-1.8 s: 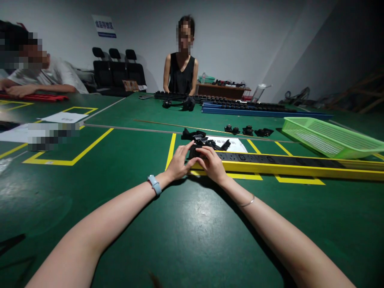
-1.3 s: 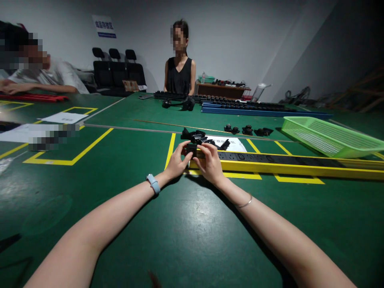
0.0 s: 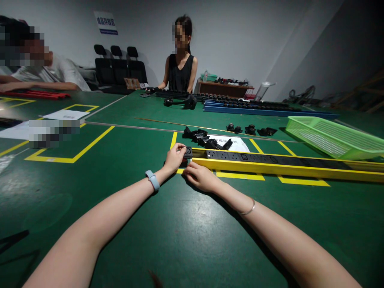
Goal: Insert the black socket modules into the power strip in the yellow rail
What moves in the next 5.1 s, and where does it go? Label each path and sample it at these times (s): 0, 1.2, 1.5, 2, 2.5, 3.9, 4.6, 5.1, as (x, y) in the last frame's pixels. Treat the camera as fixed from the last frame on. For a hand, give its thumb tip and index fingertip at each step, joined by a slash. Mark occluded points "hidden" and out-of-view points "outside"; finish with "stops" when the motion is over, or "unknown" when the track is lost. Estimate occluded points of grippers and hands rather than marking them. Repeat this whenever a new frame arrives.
black socket module with square outlet: (188, 153) (188, 153) (188, 153) (188, 153) (188, 153) (197, 153) (201, 153) (202, 154)
left hand: (185, 148)/(186, 148) (185, 149)/(187, 149) (185, 149)/(187, 149) (186, 149)/(188, 149) (185, 148)/(189, 149) (191, 153)/(193, 148) (195, 156)/(194, 149) (195, 156)/(193, 149)

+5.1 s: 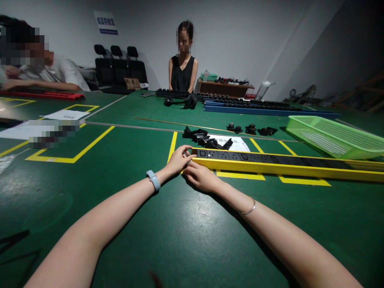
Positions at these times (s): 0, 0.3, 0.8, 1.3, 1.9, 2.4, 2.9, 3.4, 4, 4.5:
left hand: (196, 156)/(193, 149) (196, 156)/(193, 149) (191, 156)/(193, 149) (192, 154)/(193, 150) (192, 154)/(192, 149) (200, 161)/(196, 164) stops
right hand: (187, 176)/(183, 175) (187, 175)/(183, 175) (194, 164)/(188, 157) (193, 162)/(190, 159) (193, 162)/(190, 158) (248, 168)/(244, 156) (277, 168)/(270, 159) (280, 168)/(273, 160) (282, 164)/(276, 162) (286, 164)/(279, 163)

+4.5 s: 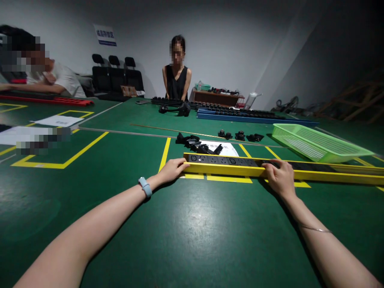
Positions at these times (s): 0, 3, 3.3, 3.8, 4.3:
row of black socket modules: (232, 161) (232, 161) (235, 161) (239, 161) (243, 162)
left hand: (189, 164)/(187, 170) (201, 184)/(217, 159) (191, 170)/(191, 149) (191, 168)/(189, 152) (191, 168)/(189, 152)

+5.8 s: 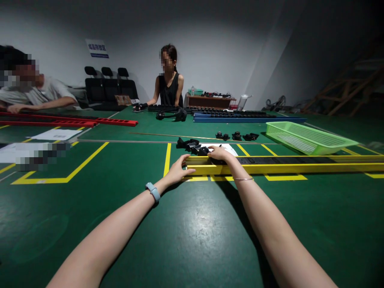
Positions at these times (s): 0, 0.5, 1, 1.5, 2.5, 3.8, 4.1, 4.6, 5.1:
black socket module: (204, 151) (204, 149) (185, 154) (182, 160) (183, 163) (182, 163) (183, 163) (185, 163) (189, 161)
left hand: (194, 170)/(192, 156) (195, 170)/(192, 156) (180, 153)/(184, 151) (181, 155)/(182, 154) (181, 157)/(181, 157) (183, 157)/(184, 158) (182, 157)/(185, 158) (181, 157)/(181, 158) (181, 154)/(185, 158)
right hand: (209, 154)/(208, 148) (207, 152)/(211, 145) (180, 160)/(180, 144) (180, 160)/(180, 150) (195, 152)/(197, 158) (195, 152)/(197, 157) (195, 152)/(197, 157) (190, 177)/(188, 165) (188, 178)/(185, 163)

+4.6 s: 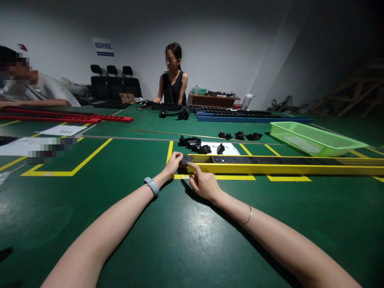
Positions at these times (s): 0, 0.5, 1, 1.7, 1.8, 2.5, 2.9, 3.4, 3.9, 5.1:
black socket module: (186, 161) (191, 159) (192, 159) (193, 159) (192, 159) (196, 159) (201, 159) (209, 159) stops
left hand: (183, 155)/(183, 155) (183, 152)/(187, 156) (183, 154)/(187, 155) (184, 155)/(187, 159) stops
right hand: (191, 174)/(189, 162) (189, 176)/(186, 160) (190, 172)/(188, 161) (191, 172)/(187, 160) (191, 172)/(187, 159) (190, 173)/(189, 159) (192, 171)/(195, 161) (192, 170)/(201, 160) (214, 147)/(215, 145) (221, 145)/(223, 142)

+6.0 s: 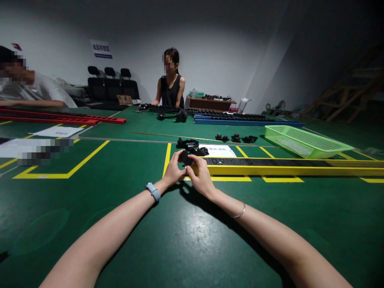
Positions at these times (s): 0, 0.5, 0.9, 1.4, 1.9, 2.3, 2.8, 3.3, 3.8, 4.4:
black socket module: (186, 158) (177, 155) (179, 159) (181, 162) stops
left hand: (190, 166)/(185, 151) (181, 157)/(176, 147) (177, 155)/(178, 152) (180, 156)/(180, 156) (180, 156)/(181, 157) (181, 156)/(181, 157) (181, 157)/(183, 157) (180, 156)/(184, 157) (183, 158)/(184, 156) (178, 155)/(180, 156)
right hand: (190, 167)/(189, 157) (176, 195)/(171, 195) (178, 190)/(173, 190) stops

